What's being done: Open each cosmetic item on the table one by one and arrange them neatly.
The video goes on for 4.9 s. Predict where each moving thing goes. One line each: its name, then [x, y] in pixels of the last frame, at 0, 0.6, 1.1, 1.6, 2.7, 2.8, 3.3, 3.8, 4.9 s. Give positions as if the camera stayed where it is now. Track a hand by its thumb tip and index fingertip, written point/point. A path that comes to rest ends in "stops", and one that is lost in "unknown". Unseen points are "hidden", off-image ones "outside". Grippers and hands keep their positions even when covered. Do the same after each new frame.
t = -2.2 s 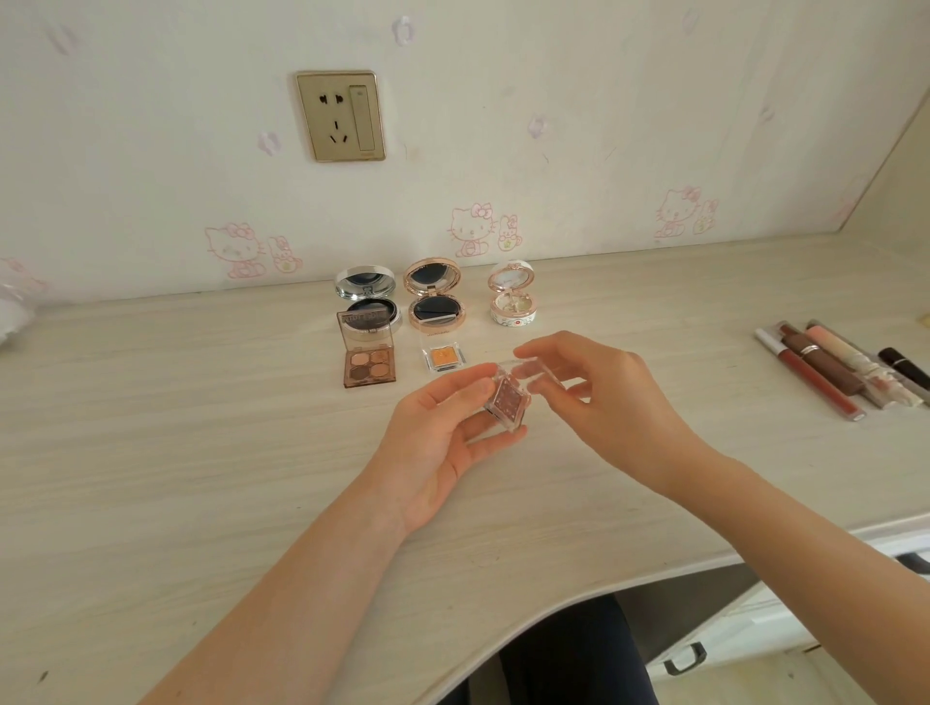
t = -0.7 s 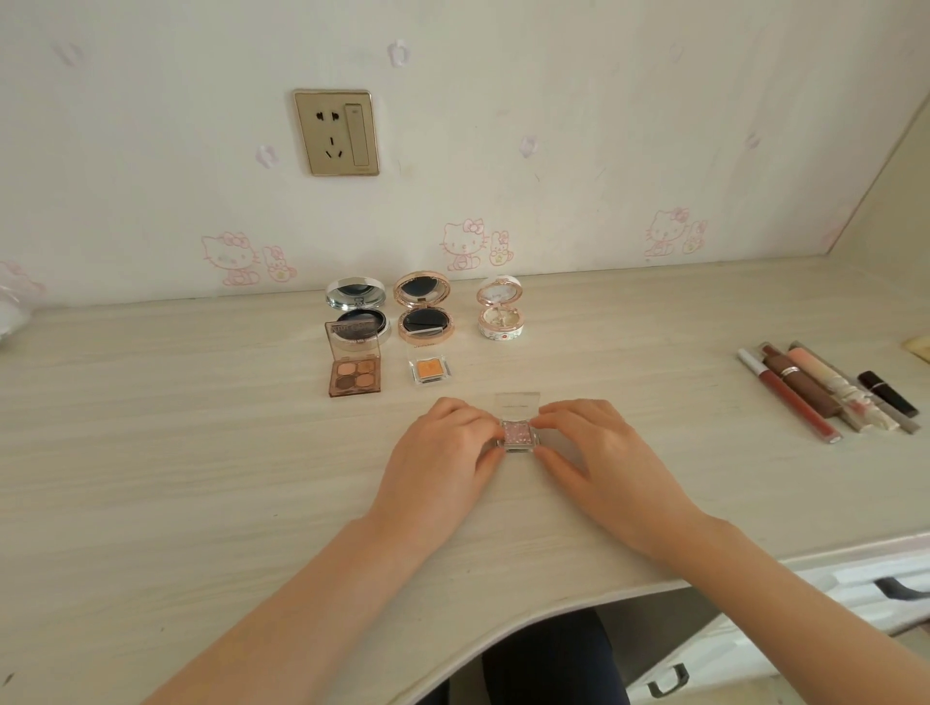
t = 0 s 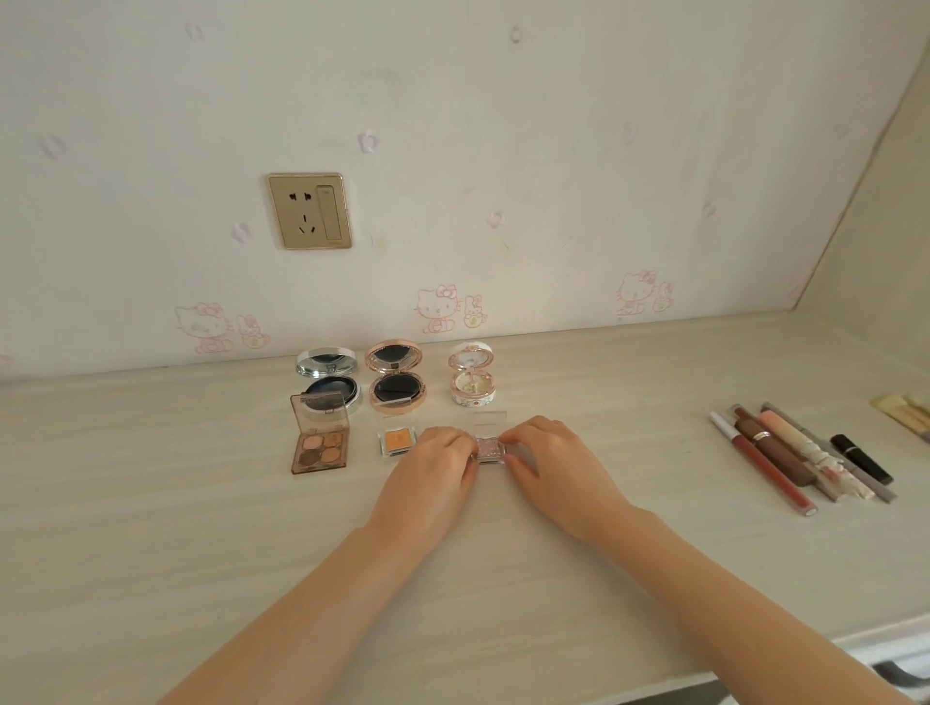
brown and rose-gold lipstick: [753, 429] [753, 429] [753, 429] [753, 429] [760, 413] [760, 400] [702, 389] [532, 453] hidden
brown lipstick cap: [786, 459] [786, 459] [786, 459] [786, 459] [794, 442] [795, 433] [742, 424] [577, 452] [458, 528]
left hand: [475, 450]/[478, 445] [472, 444]/[474, 441] [468, 436]/[470, 432] [597, 450]/[603, 444] [754, 399]/[747, 407] [759, 390]/[748, 393] [715, 384]/[696, 375] [530, 468]/[530, 440] [461, 540]/[440, 535]
right hand: [507, 449]/[500, 436] [504, 440]/[495, 427] [504, 434]/[497, 419] [683, 456]/[671, 441] [817, 474]/[819, 454] [819, 464]/[816, 440] [733, 442]/[738, 407] [586, 457]/[571, 435] [456, 530]/[448, 511]

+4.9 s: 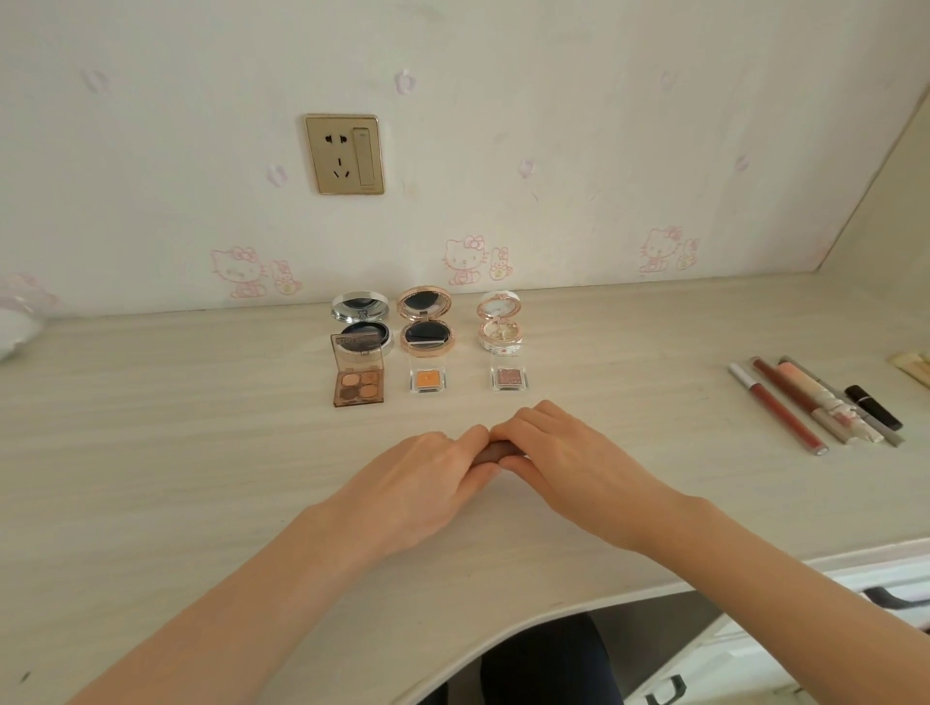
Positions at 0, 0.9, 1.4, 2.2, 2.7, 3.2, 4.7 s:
brown and rose-gold lipstick: hidden [470, 428] [529, 409] [559, 298] [550, 309] stops
brown lipstick cap: [497, 451] [553, 428] [586, 400] [588, 315] [568, 314] stops
left hand: [499, 461]/[478, 459] [480, 440]/[462, 434] [539, 405]/[538, 403] [561, 304]/[555, 299] [552, 317]/[548, 303] [545, 320]/[548, 303] [837, 371]/[842, 366]
right hand: [495, 452]/[485, 438] [552, 440]/[543, 419] [587, 410]/[574, 393] [585, 323]/[581, 308] [565, 329]/[563, 314] [564, 328]/[561, 312] [880, 408]/[882, 414]

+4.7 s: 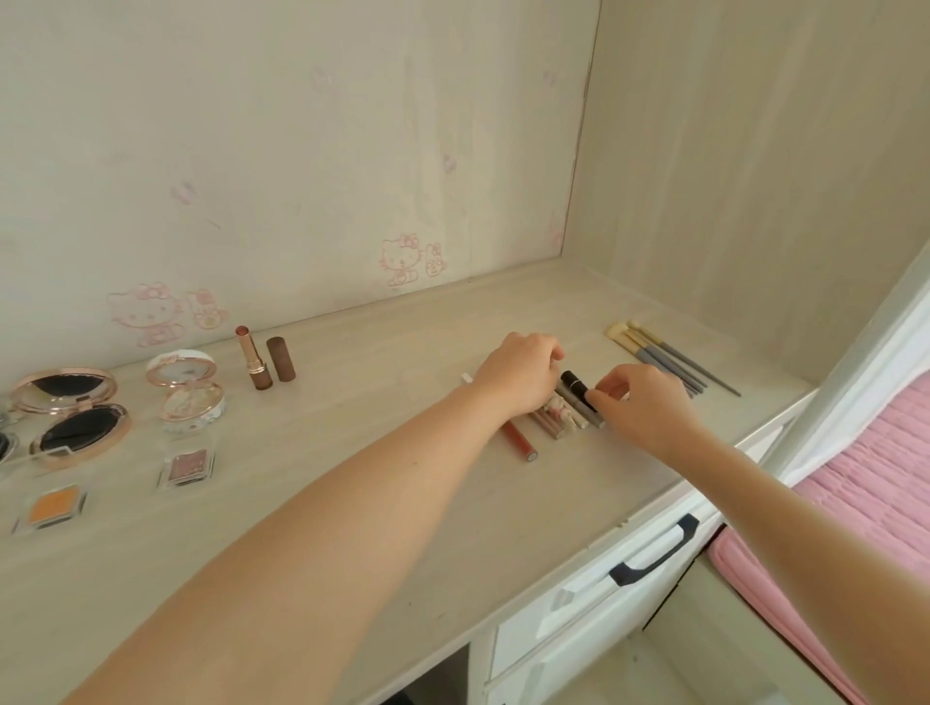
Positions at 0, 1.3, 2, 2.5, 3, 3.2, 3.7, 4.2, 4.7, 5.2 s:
black and gold lipstick: [568, 379] [368, 405] [84, 566] [76, 587] [67, 609] [64, 619] [56, 620] [72, 551] [140, 496] [259, 404]
black lipstick cap: [583, 392] [403, 397] [126, 561] [107, 584] [89, 606] [93, 611] [178, 560] [185, 545] [255, 502] [319, 411]
left hand: [549, 363]/[558, 354] [374, 411]/[382, 380] [112, 571]/[109, 556] [88, 581]/[106, 564] [95, 611]/[82, 624] [105, 615]/[56, 631] [58, 580]/[67, 600] [47, 562]/[41, 563] [134, 493]/[161, 492] [268, 394]/[252, 399]
right hand: [589, 390]/[595, 393] [416, 402]/[405, 391] [143, 561]/[138, 540] [102, 585]/[103, 553] [107, 600]/[103, 586] [103, 610]/[106, 590] [203, 562]/[178, 554] [211, 542]/[186, 539] [274, 503]/[253, 499] [324, 411]/[316, 406]

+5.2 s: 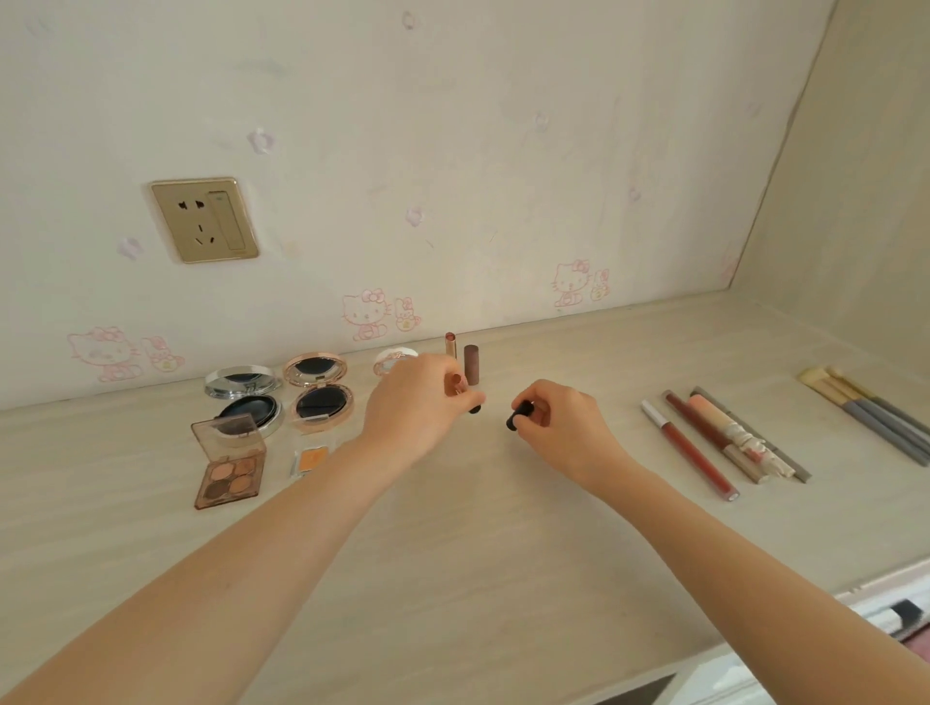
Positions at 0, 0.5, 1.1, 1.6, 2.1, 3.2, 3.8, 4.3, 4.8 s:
black and gold lipstick: [472, 401] [467, 397] [462, 382] stops
black lipstick cap: [519, 416] [500, 392] [480, 383] stops
red Colorkey lip gloss with silver cap: [690, 451] [690, 451] [690, 451] [690, 451] [690, 451] [685, 444] [681, 440] [622, 421] [543, 444]
left hand: [482, 394]/[468, 396] [477, 393]/[456, 388] [465, 382]/[442, 378] [468, 378]/[441, 377] [458, 374]/[436, 381] [647, 412]/[639, 389] [648, 411]/[643, 387] [591, 399]/[574, 373] [518, 412]/[518, 404]
right hand: [520, 416]/[513, 410] [497, 399]/[496, 392] [483, 388]/[484, 384] [484, 388]/[483, 383] [502, 392]/[501, 378] [709, 463]/[705, 445] [709, 464]/[705, 455] [661, 460]/[653, 442] [584, 504]/[568, 472]

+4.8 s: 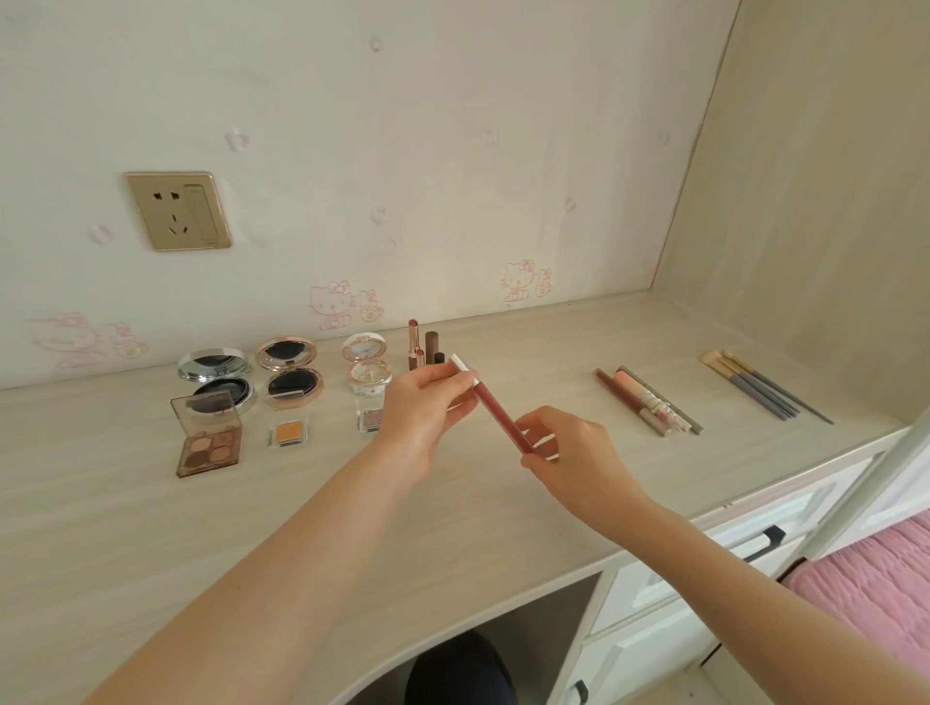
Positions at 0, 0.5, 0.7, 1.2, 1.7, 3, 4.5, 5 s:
red Colorkey lip gloss with silver cap: [494, 407] [418, 408] [394, 422] [328, 485] [313, 465] [322, 484] [326, 480] [353, 468]
left hand: [474, 380]/[473, 375] [420, 395]/[422, 389] [390, 432]/[399, 423] [319, 496]/[331, 471] [276, 481]/[280, 463] [293, 495]/[292, 483] [290, 495]/[287, 480] [297, 504]/[322, 467]
right hand: [528, 455]/[515, 429] [467, 444]/[466, 435] [449, 429]/[446, 416] [377, 469]/[364, 468] [350, 452]/[356, 473] [344, 471]/[348, 458] [357, 459]/[354, 468] [413, 425]/[394, 409]

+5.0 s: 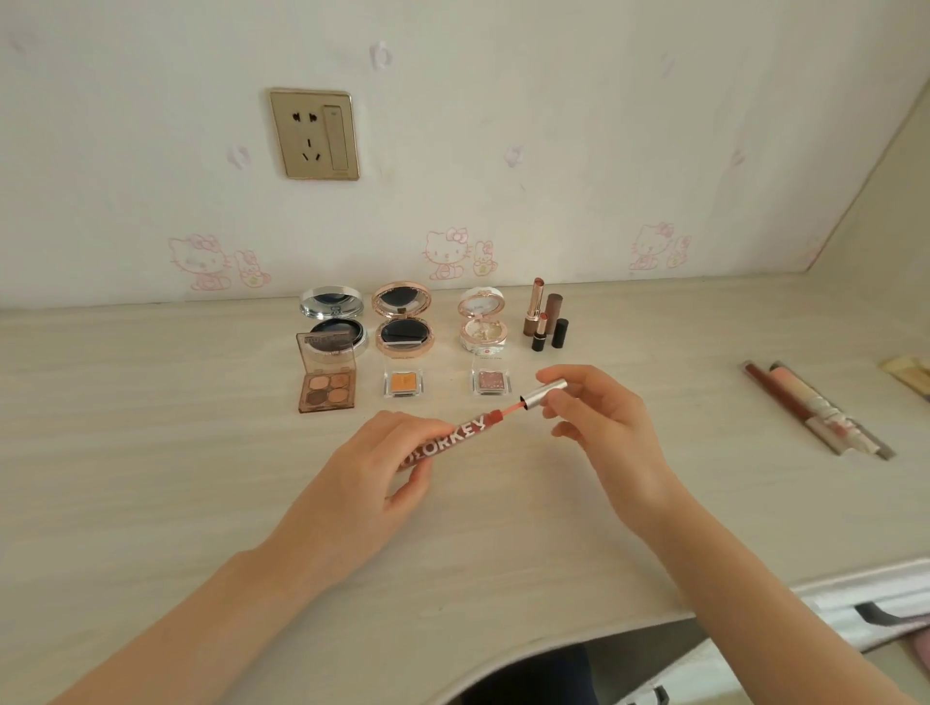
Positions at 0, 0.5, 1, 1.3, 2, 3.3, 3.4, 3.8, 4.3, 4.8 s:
red Colorkey lip gloss with silver cap: [468, 430] [574, 427] [567, 430] [553, 425] [552, 421] [571, 405] stops
slim brown lip gloss with metallic cap: [795, 407] [795, 407] [795, 407] [795, 407] [795, 407] [795, 407] [793, 399] [796, 404] [800, 385] [667, 375]
left hand: [423, 463]/[455, 429] [584, 491]/[593, 450] [599, 507]/[594, 436] [588, 490]/[582, 435] [580, 490]/[576, 435] [755, 373]/[747, 338] [759, 374]/[751, 343] [759, 373]/[763, 350] [744, 362]/[740, 343] [617, 353]/[606, 346]
right hand: [551, 398]/[534, 377] [599, 358]/[578, 346] [550, 349]/[538, 348] [537, 349]/[523, 348] [548, 350]/[538, 355] [835, 431]/[836, 424] [829, 436]/[834, 423] [830, 431]/[829, 415] [827, 414]/[830, 401] [713, 382]/[697, 399]

